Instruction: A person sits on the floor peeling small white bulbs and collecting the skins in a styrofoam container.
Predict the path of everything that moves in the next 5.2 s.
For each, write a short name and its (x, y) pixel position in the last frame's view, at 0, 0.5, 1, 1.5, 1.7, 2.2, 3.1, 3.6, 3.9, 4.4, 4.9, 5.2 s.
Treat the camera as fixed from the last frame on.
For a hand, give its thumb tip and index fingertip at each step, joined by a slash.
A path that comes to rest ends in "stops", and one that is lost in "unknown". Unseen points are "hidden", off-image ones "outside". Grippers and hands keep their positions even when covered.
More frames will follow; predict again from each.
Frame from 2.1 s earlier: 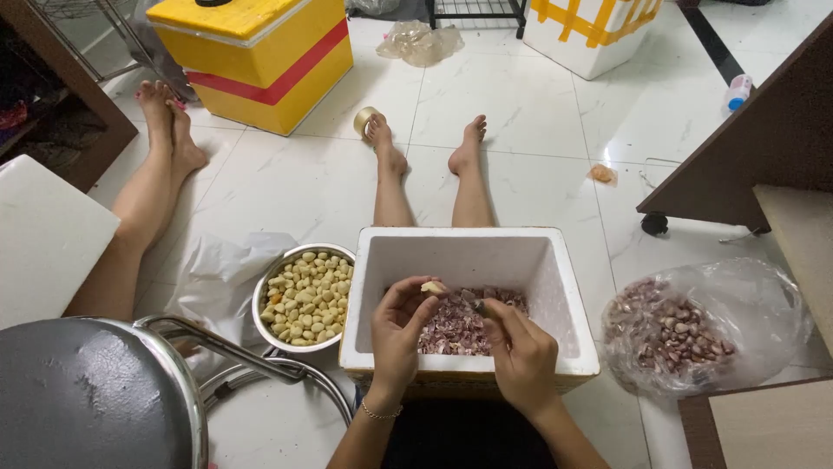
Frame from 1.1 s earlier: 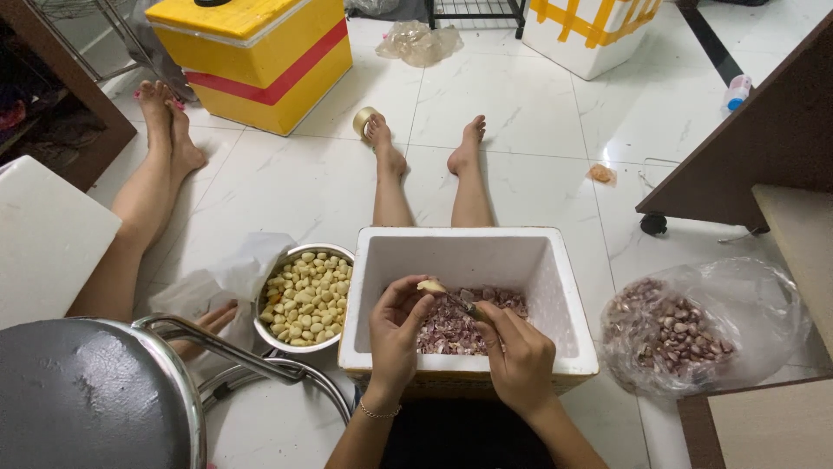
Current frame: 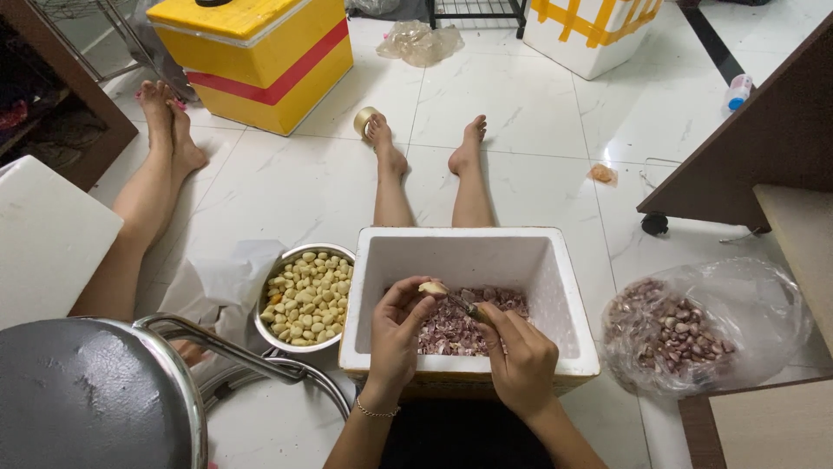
left hand: (433, 303)/(429, 280) (433, 303)/(430, 278) (434, 303)/(429, 279) (434, 304)/(430, 279) (434, 303)/(430, 279) (433, 303)/(429, 280) (433, 304)/(429, 278) (437, 306)/(429, 283) (439, 309)/(429, 291) (440, 310)/(427, 300) (441, 310)/(428, 302) (440, 307)/(431, 294)

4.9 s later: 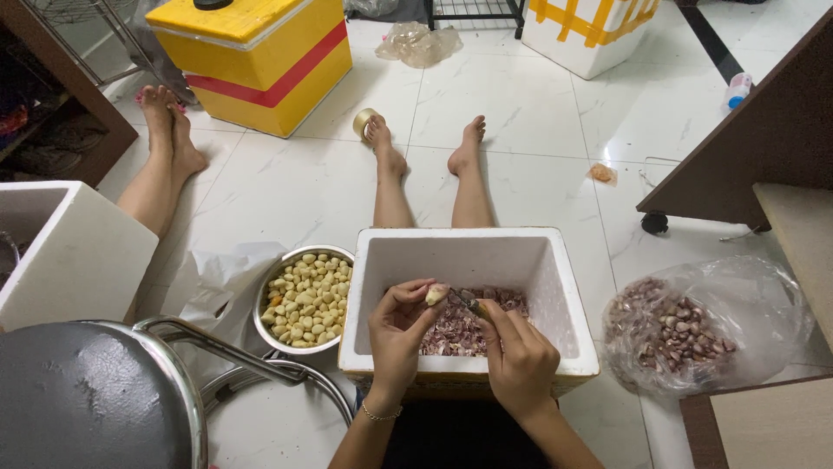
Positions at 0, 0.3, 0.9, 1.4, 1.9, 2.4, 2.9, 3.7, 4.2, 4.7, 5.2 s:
small paring knife: (475, 307) (480, 303) (476, 306) (471, 309) (470, 313) (464, 313) (471, 314) (468, 290) (470, 292) (474, 302) (461, 308)
left hand: (440, 311)/(427, 303) (439, 307)/(430, 294) (438, 308)/(430, 295) (437, 307)/(433, 277) (439, 307)/(436, 280) (447, 313)/(436, 272) stops
right hand: (485, 319)/(484, 299) (486, 316)/(489, 297) (485, 319)/(486, 300) (482, 321)/(483, 300) (473, 333)/(475, 295) (475, 332)/(457, 300) (478, 327)/(463, 297) (481, 308)/(471, 272) (484, 314)/(465, 275) (480, 318)/(478, 275) (473, 331)/(467, 292)

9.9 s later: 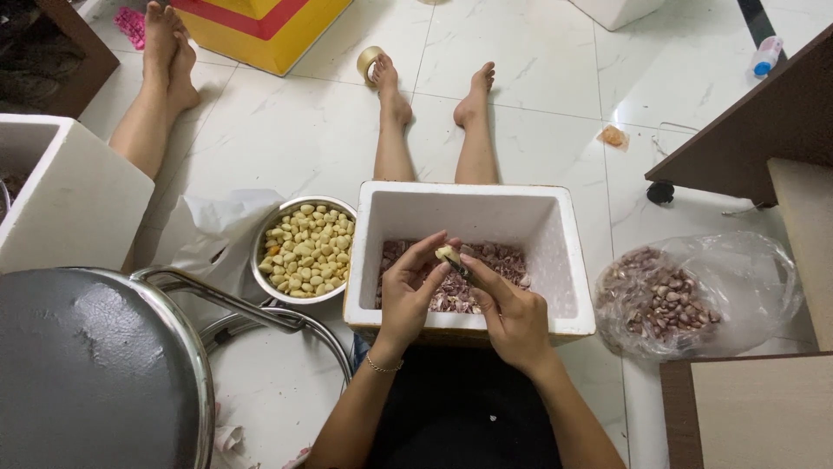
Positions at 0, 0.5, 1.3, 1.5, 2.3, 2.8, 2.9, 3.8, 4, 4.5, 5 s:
left hand: (450, 266)/(446, 232) (444, 257)/(445, 232) (440, 260)/(447, 231) (439, 262)/(446, 234) (449, 262)/(449, 237) (453, 260)/(449, 238) (450, 259)/(447, 236) (439, 258)/(448, 229) (440, 258)/(447, 229) (435, 256)/(439, 225) (443, 257)/(449, 230)

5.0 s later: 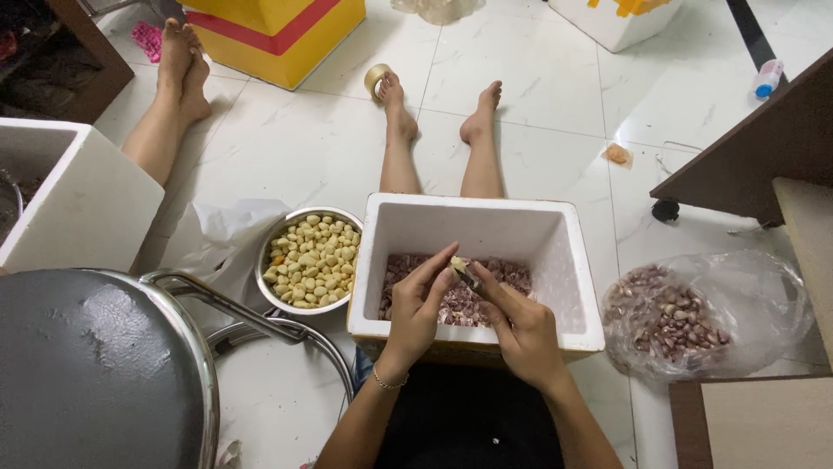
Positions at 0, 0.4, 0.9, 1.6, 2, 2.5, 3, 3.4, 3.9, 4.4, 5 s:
white garlic clove: (458, 264) (463, 266) (469, 269) (458, 269) (469, 272) (466, 271) (464, 273) (465, 273) (468, 278) (465, 275) (459, 270)
small paring knife: (474, 284) (476, 284) (479, 283) (502, 274) (509, 280) (489, 289) (486, 285) stops
left hand: (448, 271)/(454, 244) (455, 275)/(462, 246) (461, 283)/(474, 258) (453, 276)/(462, 252) (467, 282)/(468, 258) (463, 287)/(464, 262) (465, 289)/(463, 266) (466, 291)/(464, 268) (466, 295)/(465, 269) (468, 293)/(464, 263) (465, 288)/(458, 253)
right hand: (482, 304)/(472, 262) (488, 307)/(482, 267) (489, 308)/(474, 273) (493, 296)/(495, 258) (495, 291)/(498, 302) (488, 305)/(486, 270) (489, 306)/(486, 266) (494, 306)/(487, 265) stops

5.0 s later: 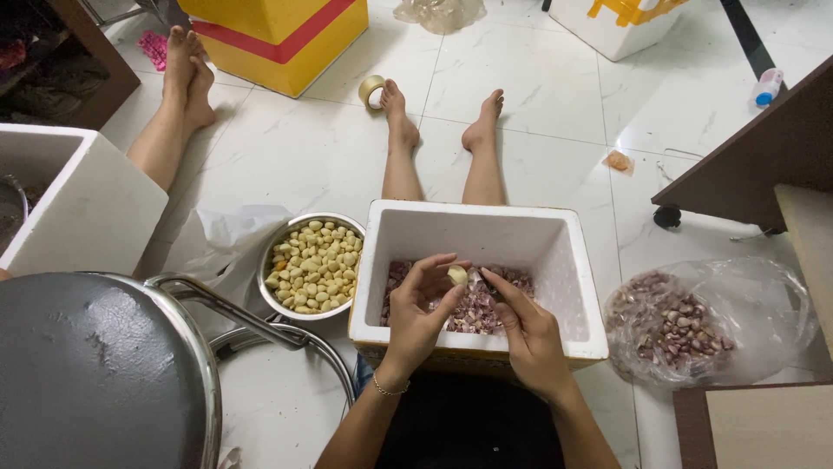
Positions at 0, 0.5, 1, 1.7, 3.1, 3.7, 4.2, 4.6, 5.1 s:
small paring knife: (489, 287) (490, 283) (496, 283) (505, 273) (478, 288) (481, 286) (489, 285) (482, 291) (483, 292)
right hand: (497, 308)/(486, 272) (499, 305)/(488, 269) (499, 302)/(492, 267) (507, 296)/(501, 258) (487, 300)/(471, 275) (493, 296)/(473, 274) (496, 298)/(486, 270) (489, 301)/(478, 273) (487, 299)/(474, 270)

